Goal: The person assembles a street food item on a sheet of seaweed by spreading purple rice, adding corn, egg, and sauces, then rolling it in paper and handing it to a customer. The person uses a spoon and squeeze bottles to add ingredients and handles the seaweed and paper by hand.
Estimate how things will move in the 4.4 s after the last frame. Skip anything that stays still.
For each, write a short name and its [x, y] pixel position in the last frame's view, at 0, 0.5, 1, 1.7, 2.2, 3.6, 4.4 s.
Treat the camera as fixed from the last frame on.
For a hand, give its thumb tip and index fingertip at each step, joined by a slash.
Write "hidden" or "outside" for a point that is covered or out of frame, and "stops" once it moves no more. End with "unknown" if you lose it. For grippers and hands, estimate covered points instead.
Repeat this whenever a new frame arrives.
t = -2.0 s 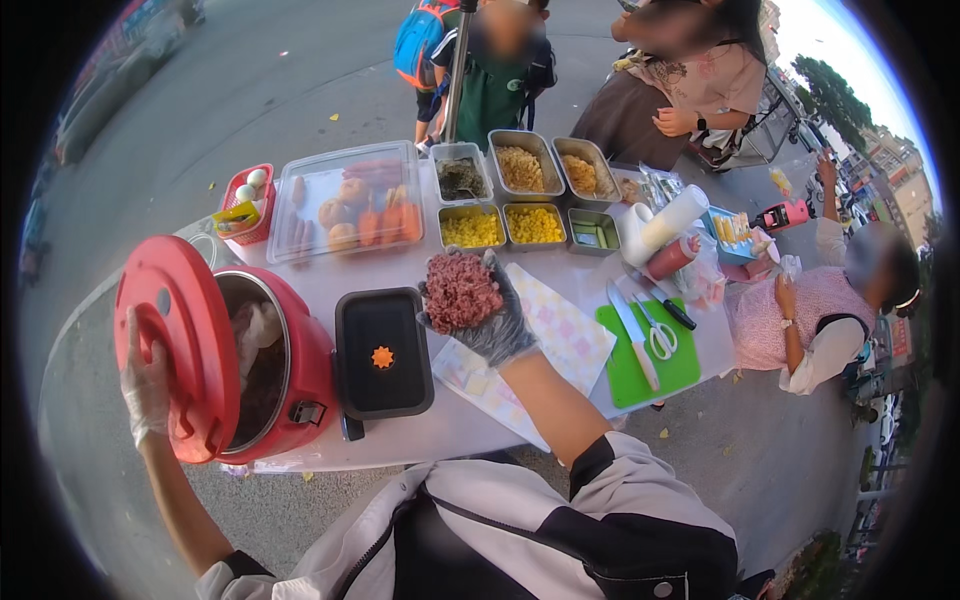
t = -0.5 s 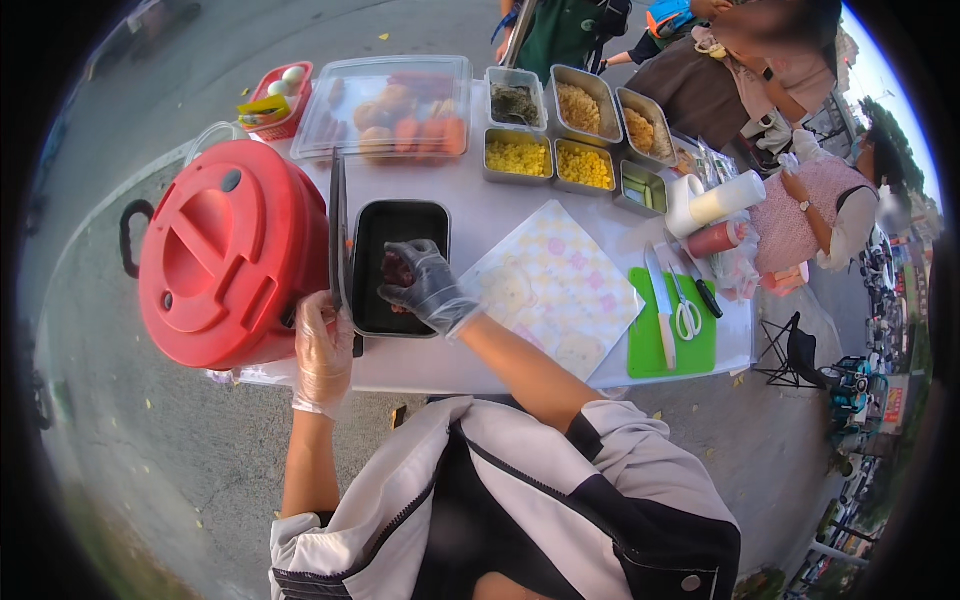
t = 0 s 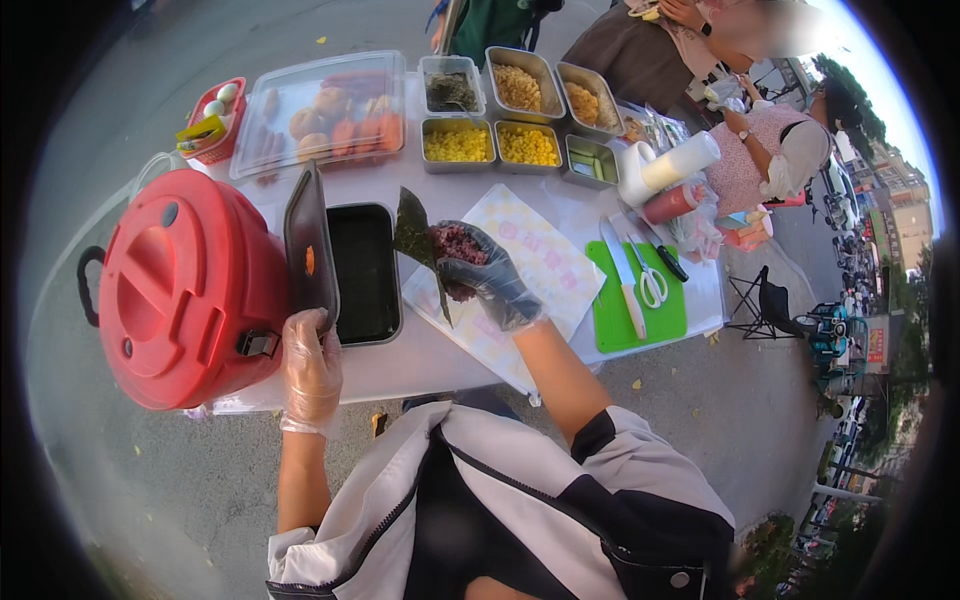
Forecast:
dark box lid with orange valve: [310, 255] [349, 269] stops
portion of purple rice: [456, 255] [512, 304] [534, 313] [509, 318] [516, 322] [507, 291] [515, 283]
seaweed sheet: [420, 247] [514, 298] [533, 342] stops
left hand: [328, 334]/[324, 315] [474, 360]/[473, 330] [496, 357]/[497, 325] [502, 363]/[514, 341] [510, 375]/[522, 349] [510, 371]/[524, 347] [513, 365]/[524, 342]
right hand: [442, 273]/[437, 236] [513, 327]/[503, 301] [535, 332]/[537, 277] [501, 344]/[497, 305] [502, 329]/[490, 307] [497, 281]/[495, 257] [484, 338]/[487, 308]

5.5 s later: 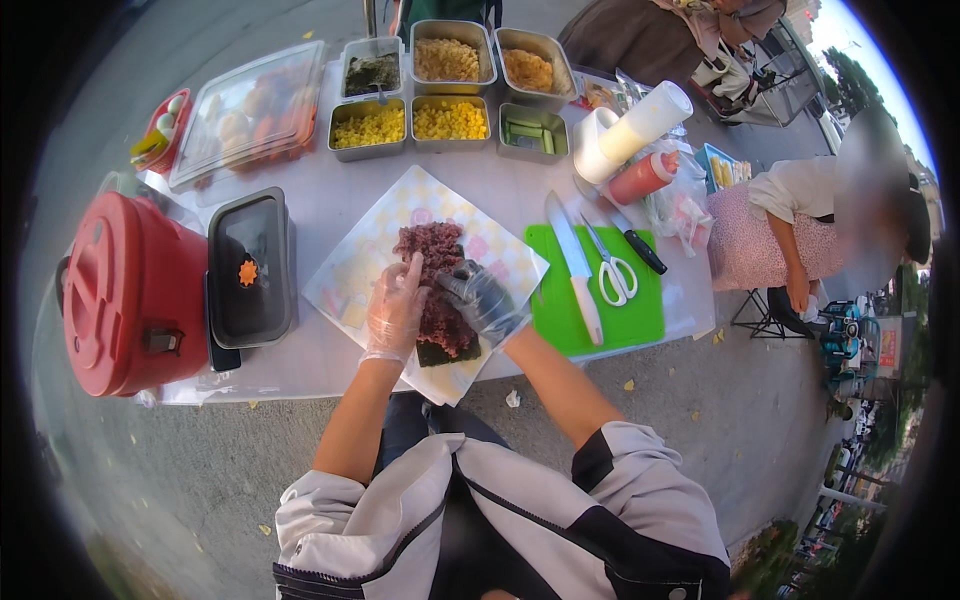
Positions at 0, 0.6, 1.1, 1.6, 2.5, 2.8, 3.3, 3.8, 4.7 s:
pinch of diced yellow topping: hidden hidden hidden hidden hidden [370, 126] [409, 153] [430, 280] [430, 273]
left hand: [417, 295]/[417, 266] [425, 270]/[420, 261] [420, 268]/[410, 245] [416, 253]/[419, 233] [386, 279]/[373, 255] [388, 279]/[377, 253] [387, 273]/[376, 248] [396, 289]/[389, 264] [408, 297]/[404, 269]
right hand: [454, 292]/[441, 278] [454, 268]/[451, 259] [460, 256]/[453, 240] [438, 246]/[439, 240] [364, 141]/[367, 139] [369, 127]/[372, 124] [412, 150]/[407, 150] [454, 305]/[437, 291] [417, 132]/[421, 117]

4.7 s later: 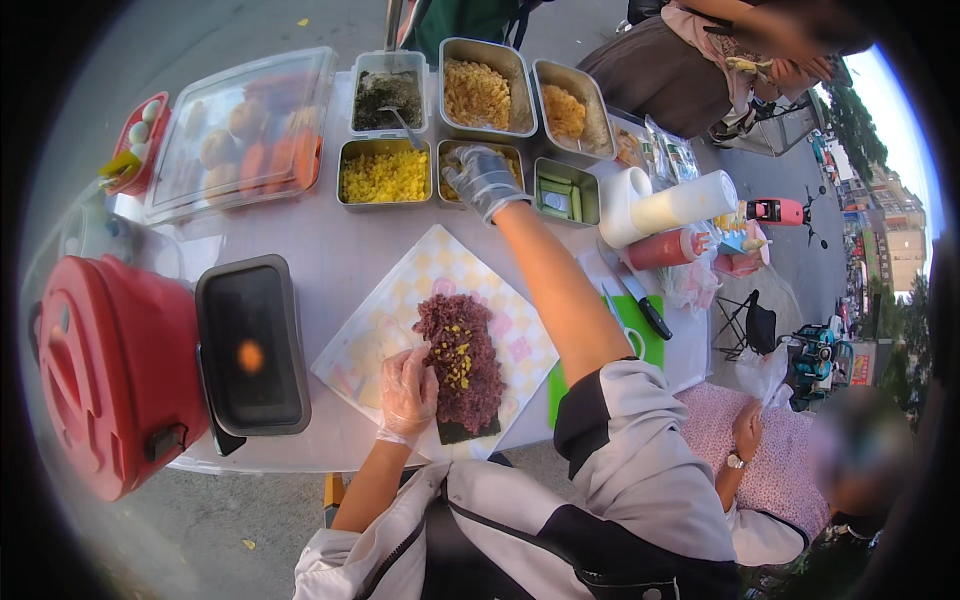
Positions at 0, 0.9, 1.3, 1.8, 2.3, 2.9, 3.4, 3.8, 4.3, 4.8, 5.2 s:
metal spoon: [403, 126] [403, 126] [403, 126] [403, 126] [403, 126] [394, 104] [420, 120] [468, 224] [497, 342] [504, 385] [516, 381]
pinch of corn kernels: hidden hidden [481, 173] [451, 348] [450, 357] [458, 362] stops
spoonful of seaweed flakes: hidden hidden hidden hidden hidden hidden [394, 113] [437, 209] [465, 336] [456, 340] [456, 340]
left hand: [427, 370]/[426, 346] [420, 369]/[420, 348] [421, 360]/[422, 341] [431, 374]/[424, 342] [429, 379]/[418, 333] [433, 378]/[423, 339] [433, 379]/[425, 341] [420, 369]/[412, 332] [427, 384]/[417, 350] [430, 399]/[420, 370] [442, 396]/[446, 376]
right hand: [439, 178]/[443, 157] [439, 172]/[440, 167] [472, 149]/[473, 152] [452, 346]/[445, 330] [459, 371]/[451, 356] [414, 122]/[413, 124] [436, 124]/[436, 131] [513, 247]/[503, 252] [529, 362]/[524, 358] [536, 400]/[531, 394] [546, 401]/[543, 393]

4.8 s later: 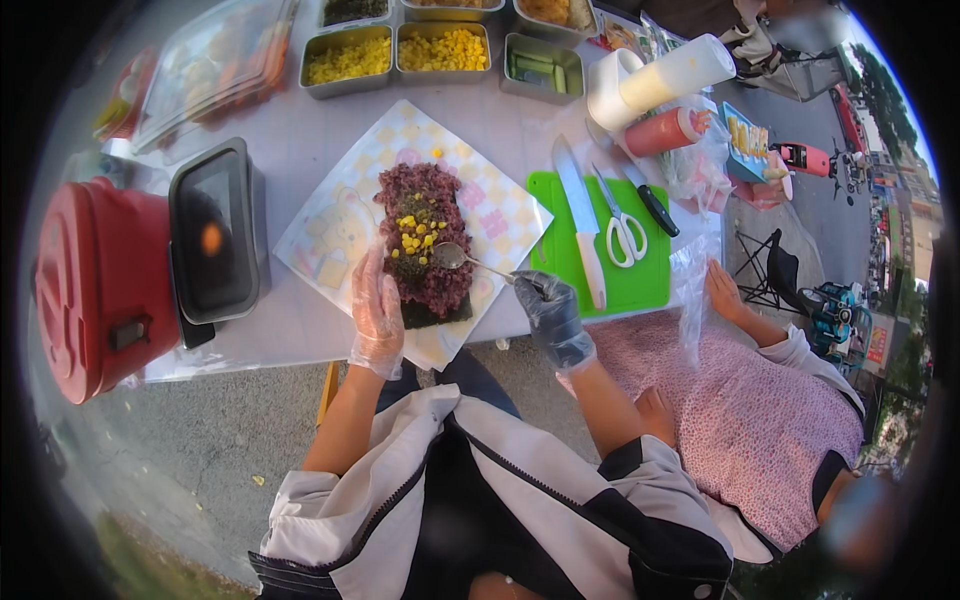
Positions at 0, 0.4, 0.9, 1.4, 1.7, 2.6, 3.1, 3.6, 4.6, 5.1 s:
metal spoon: [478, 264] [492, 259] [511, 237] [380, 10] [374, 17] stops
handful of crispy bits: hidden hidden hidden hidden hidden hidden hidden [462, 9] [426, 219] [419, 239]
left hand: [394, 277]/[382, 244] [411, 278]/[413, 253] [439, 263]/[446, 249] [431, 290]/[446, 268] [433, 291]/[451, 263] [448, 259]/[461, 233] [409, 248]/[381, 206] [406, 247]/[386, 208] [405, 235]/[398, 194] [415, 252]/[410, 231]
right hand: [515, 283]/[512, 278] [528, 285]/[526, 277] [543, 265]/[539, 258] [407, 27]/[413, 28] [414, 73]/[412, 65] [458, 36]/[458, 28] [443, 25]/[448, 18] outside [431, 267]/[418, 243] [535, 14]/[540, 19]

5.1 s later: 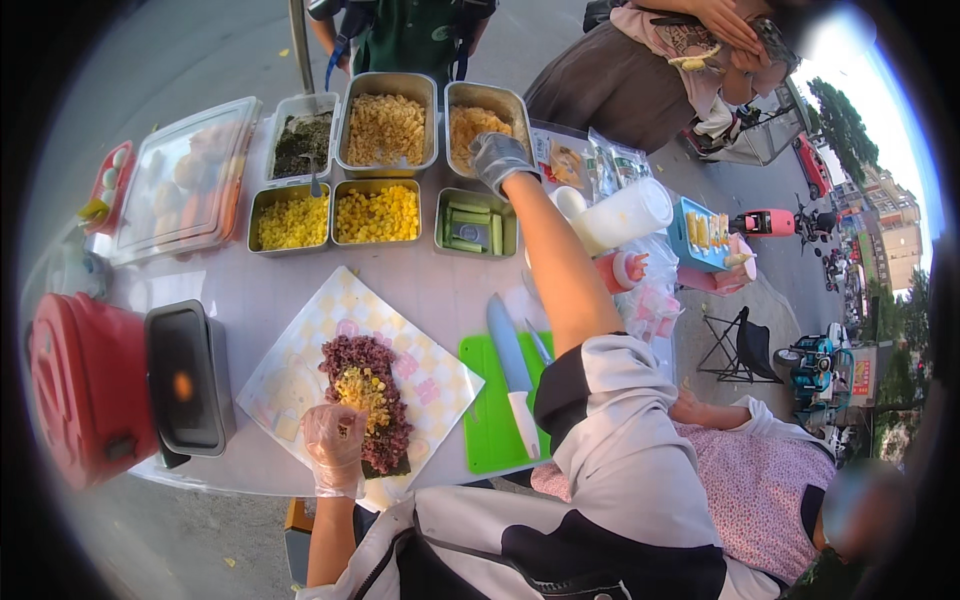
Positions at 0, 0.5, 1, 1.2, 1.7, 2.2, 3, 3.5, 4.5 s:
white sauce squeeze bottle: [615, 219] [615, 219] [615, 219] [615, 219] [615, 219] [615, 219] [448, 288] [364, 379] [383, 365]
clump of golden meat floss: hidden hidden [476, 140] [439, 229] [360, 401] stops
left hand: [356, 419]/[348, 404] [349, 433]/[335, 414] [336, 434]/[325, 418] [328, 424]/[316, 405] [334, 407]/[335, 378] [340, 371]/[333, 338] [423, 399]/[376, 302] [388, 452]/[353, 369] [398, 423]/[374, 355]
right hand: [466, 156]/[472, 159] [453, 175]/[456, 173] [474, 135]/[482, 129] [429, 230]/[428, 219] [376, 401]/[354, 384] [400, 401]/[403, 368] [407, 326]/[475, 242] [328, 432]/[359, 374] [347, 400]/[376, 350]

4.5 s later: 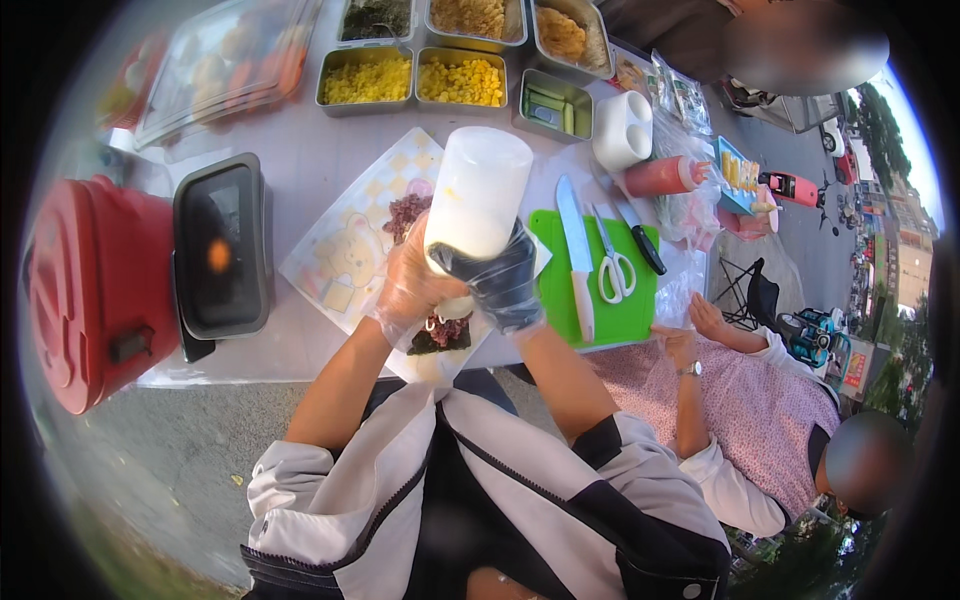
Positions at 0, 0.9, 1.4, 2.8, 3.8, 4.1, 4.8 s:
white sauce squeeze bottle: [473, 214] [463, 155] [473, 163] [673, 126] stops
red sauce squeeze bottle: [665, 177] [665, 177] [665, 177] [587, 212] [482, 193] [477, 236] [482, 225]
left hand: [479, 280]/[460, 207] [464, 217]/[454, 155] [478, 229]/[431, 152] [600, 178]/[587, 172] [303, 377]/[306, 346] [318, 376]/[319, 348] [351, 348]/[347, 315]
right hand: [433, 246]/[466, 200] [428, 183]/[460, 149] [426, 218]/[473, 163] [606, 239]/[640, 205] [442, 230]/[482, 181] [439, 257]/[481, 203] [452, 239]/[486, 197]

